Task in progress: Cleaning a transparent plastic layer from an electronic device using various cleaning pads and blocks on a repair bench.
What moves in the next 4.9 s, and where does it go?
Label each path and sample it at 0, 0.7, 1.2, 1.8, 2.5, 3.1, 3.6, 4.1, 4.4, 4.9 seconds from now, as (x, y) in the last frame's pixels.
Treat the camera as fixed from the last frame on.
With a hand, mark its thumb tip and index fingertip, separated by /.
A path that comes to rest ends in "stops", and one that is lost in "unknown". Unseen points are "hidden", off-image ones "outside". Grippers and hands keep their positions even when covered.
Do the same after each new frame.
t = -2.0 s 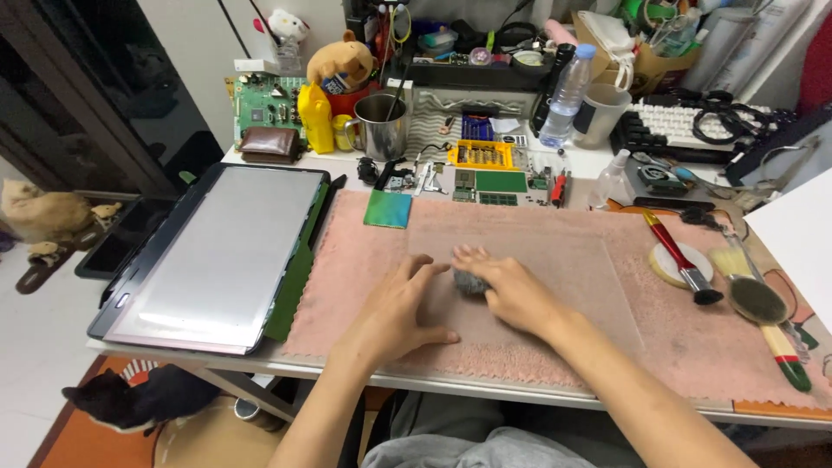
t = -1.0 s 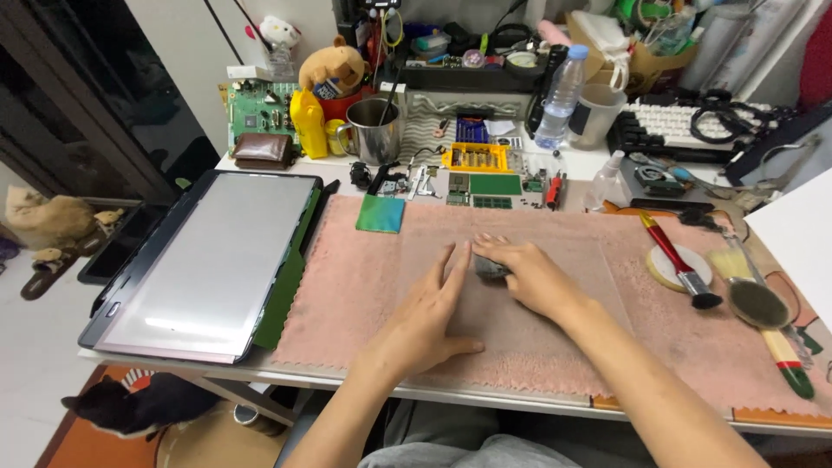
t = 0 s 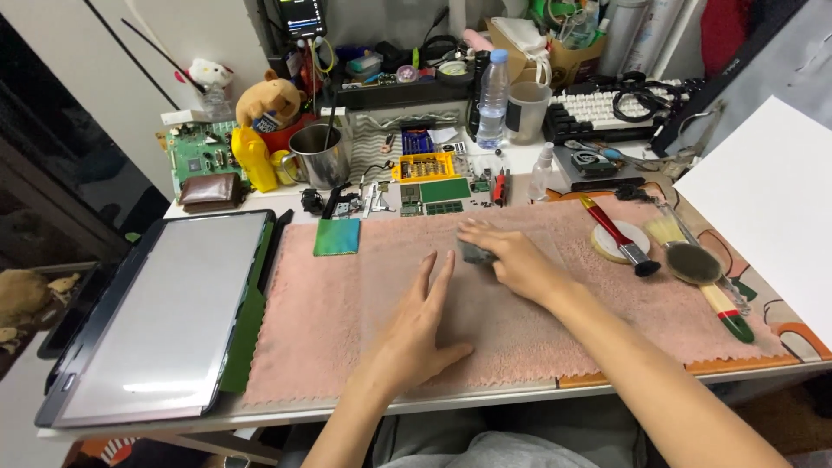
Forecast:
folded gray cleaning cloth: (478, 251) (524, 374) (509, 249) (565, 372) (562, 300) (615, 311) (529, 282) (376, 353) (410, 359) (618, 342)
left hand: (468, 350)/(449, 253) (471, 352)/(439, 243) (509, 350)/(480, 243) (509, 355)/(488, 251) (535, 349)/(512, 279) (514, 317)/(503, 284) (365, 299)/(365, 300) (348, 306)/(348, 295) (346, 306)/(350, 298) (322, 281)/(334, 261)
right hand: (504, 267)/(457, 235) (572, 389)/(493, 352) (537, 263)/(493, 234) (608, 381)/(532, 354) (593, 312)/(537, 292) (615, 317)/(599, 310) (534, 276)/(519, 268) (395, 339)/(348, 340) (426, 367)/(381, 342) (648, 347)/(581, 322)

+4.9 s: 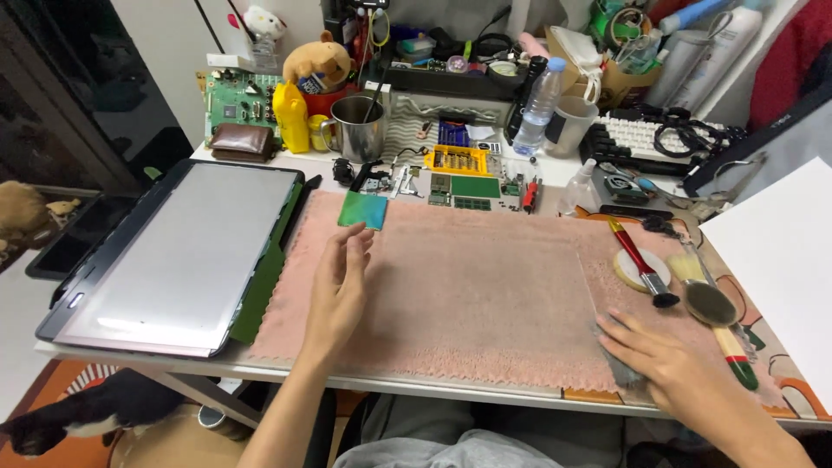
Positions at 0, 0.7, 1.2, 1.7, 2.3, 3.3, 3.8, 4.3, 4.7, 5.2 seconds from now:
folded gray cleaning cloth: (624, 360) (475, 314) (562, 309) (439, 288) (552, 277) (598, 259) (359, 255) (321, 257) stops
left hand: (356, 243)/(367, 227) (337, 249)/(360, 230) (329, 252)/(360, 228) (351, 249)/(369, 227) (373, 258)/(383, 233) unknown
right hand: (652, 370)/(592, 334) (496, 313)/(449, 296) (584, 319)/(533, 289) (440, 294)/(414, 276) (583, 287)/(527, 259) (621, 273)/(577, 237) (374, 261)/(359, 221) (401, 207)/(401, 204) (389, 205)/(397, 207) (376, 205)/(386, 203)

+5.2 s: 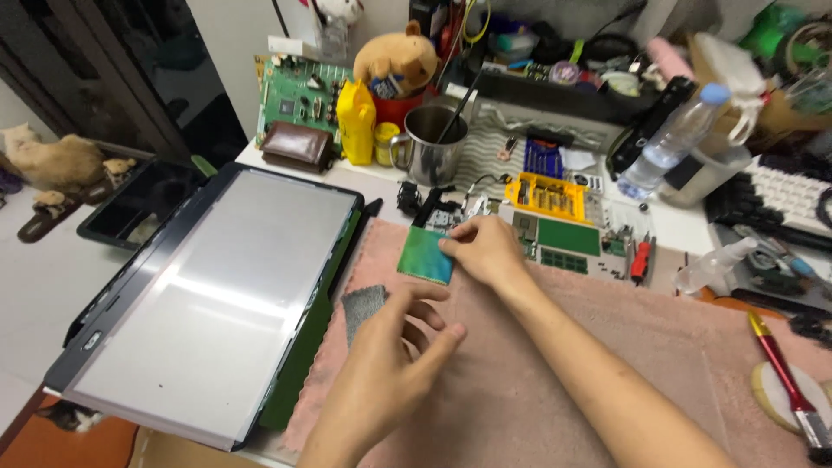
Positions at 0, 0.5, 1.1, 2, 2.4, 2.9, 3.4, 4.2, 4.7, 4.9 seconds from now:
green-blue cleaning pad: (426, 255) (426, 248) (529, 358) (563, 396) (560, 400) (533, 389) (481, 301) (484, 355) (471, 440) (473, 465)
transparent plastic sheet: (578, 390) (578, 390) (578, 390) (578, 390) (578, 390) (578, 390) (578, 390) (590, 404) stops
left hand: (460, 331)/(453, 304) (421, 301)/(405, 267) (503, 341)/(514, 330) (535, 343)/(562, 375) (575, 385)/(545, 367) (495, 327)/(505, 350) (441, 393)/(440, 365) (451, 411)/(474, 315) (465, 360)/(469, 338) (459, 363)/(467, 347)
right hand: (440, 243)/(450, 240) (435, 235)/(439, 217) (547, 373)/(570, 295) (571, 433)/(552, 380) (588, 392)/(553, 397) (559, 382)/(519, 367) (476, 324)/(449, 294) (474, 387)/(448, 340) outside/(427, 432) outside

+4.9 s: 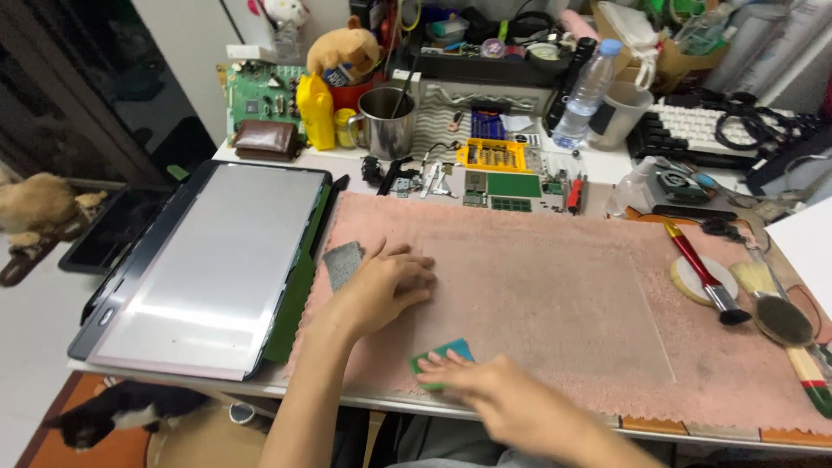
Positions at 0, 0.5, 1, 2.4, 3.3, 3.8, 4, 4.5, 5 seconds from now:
green-blue cleaning pad: (442, 364) (474, 250) (476, 302) (532, 373) (574, 344) (618, 295) (595, 257) (616, 360) (631, 263)
left hand: (426, 296)/(432, 284) (435, 300)/(435, 280) (434, 296)/(437, 275) (469, 315)/(477, 294) (525, 370)/(522, 318) (542, 379)/(527, 330) stops
right hand: (454, 392)/(411, 377) (477, 265)/(449, 244) (476, 324)/(446, 305) (542, 406)/(500, 383) (587, 371)/(545, 351) (640, 305)/(614, 287) (603, 269)/(576, 241) (629, 400)/(587, 359) (665, 297)/(619, 253)

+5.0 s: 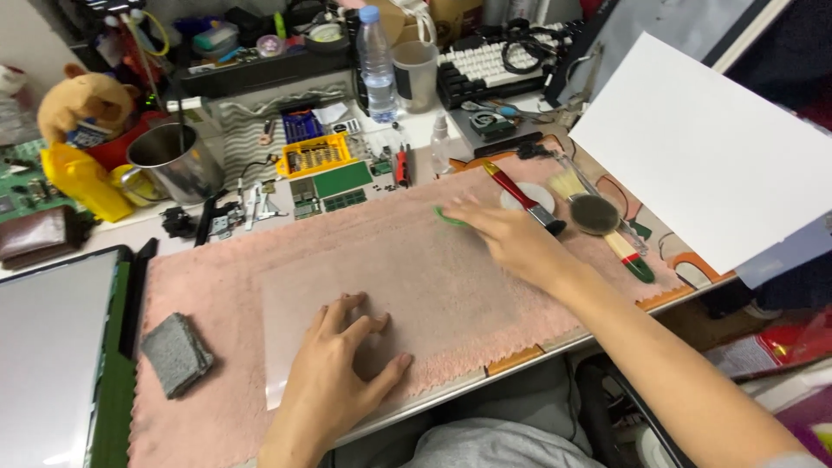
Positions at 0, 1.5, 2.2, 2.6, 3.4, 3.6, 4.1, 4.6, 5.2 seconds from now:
green-blue cleaning pad: (456, 216) (536, 221) (407, 290) (279, 378) (425, 259) (324, 313) (247, 354) (458, 216) (251, 321)
transparent plastic sheet: (387, 307) (383, 281) (370, 270) (368, 268) (355, 277) (351, 279) (349, 280) (347, 281) (354, 281)
left hand: (404, 359)/(384, 323) (415, 319)/(384, 283) (245, 351)/(278, 297) (238, 342)/(276, 297) (309, 387)/(250, 291) (310, 395)/(244, 291) (309, 398)/(226, 294) (313, 390)/(216, 286) (311, 391)/(215, 292)
right hand: (496, 234)/(442, 212) (563, 251)/(536, 214) (429, 332)/(390, 298) (296, 424)/(249, 401) (444, 290)/(415, 263) (363, 349)/(312, 323) (267, 354)/(249, 358) (462, 236)/(449, 213) (254, 377)/(240, 354)

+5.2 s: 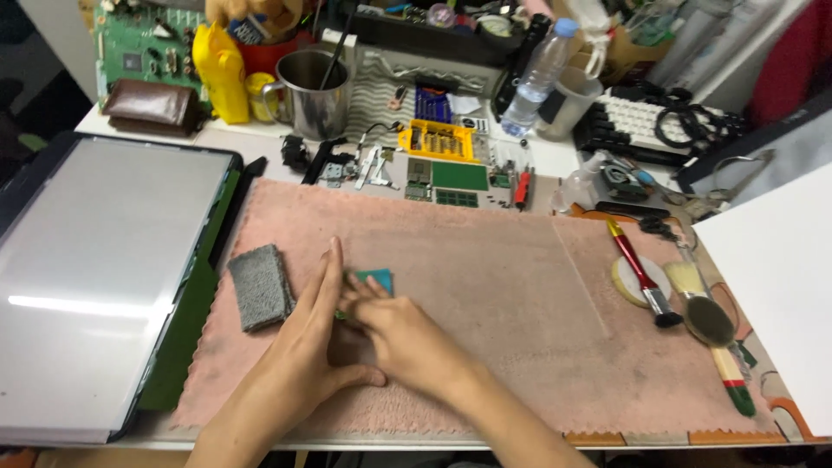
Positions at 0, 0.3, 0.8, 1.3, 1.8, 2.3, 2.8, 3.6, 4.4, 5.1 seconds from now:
green-blue cleaning pad: (365, 291) (536, 222) (502, 251) (350, 264) (557, 224) (428, 239) (297, 210) (301, 226) stops
left hand: (380, 380)/(334, 244) (383, 379)/(375, 273) (390, 378)/(390, 323) (390, 376)/(381, 358) (389, 379)/(380, 358) (391, 379)/(369, 371) (382, 381)/(350, 373) (372, 310)/(373, 298) (512, 283)/(542, 311) (493, 277)/(518, 295)
right hand: (335, 344)/(325, 314) (554, 232)/(545, 216) (495, 244)/(489, 240) (343, 245)/(335, 247) (548, 234)/(546, 218) (419, 267)/(400, 232) (309, 211)/(291, 211) (489, 282)/(479, 271) (604, 364)/(579, 397) (556, 325)/(525, 331)

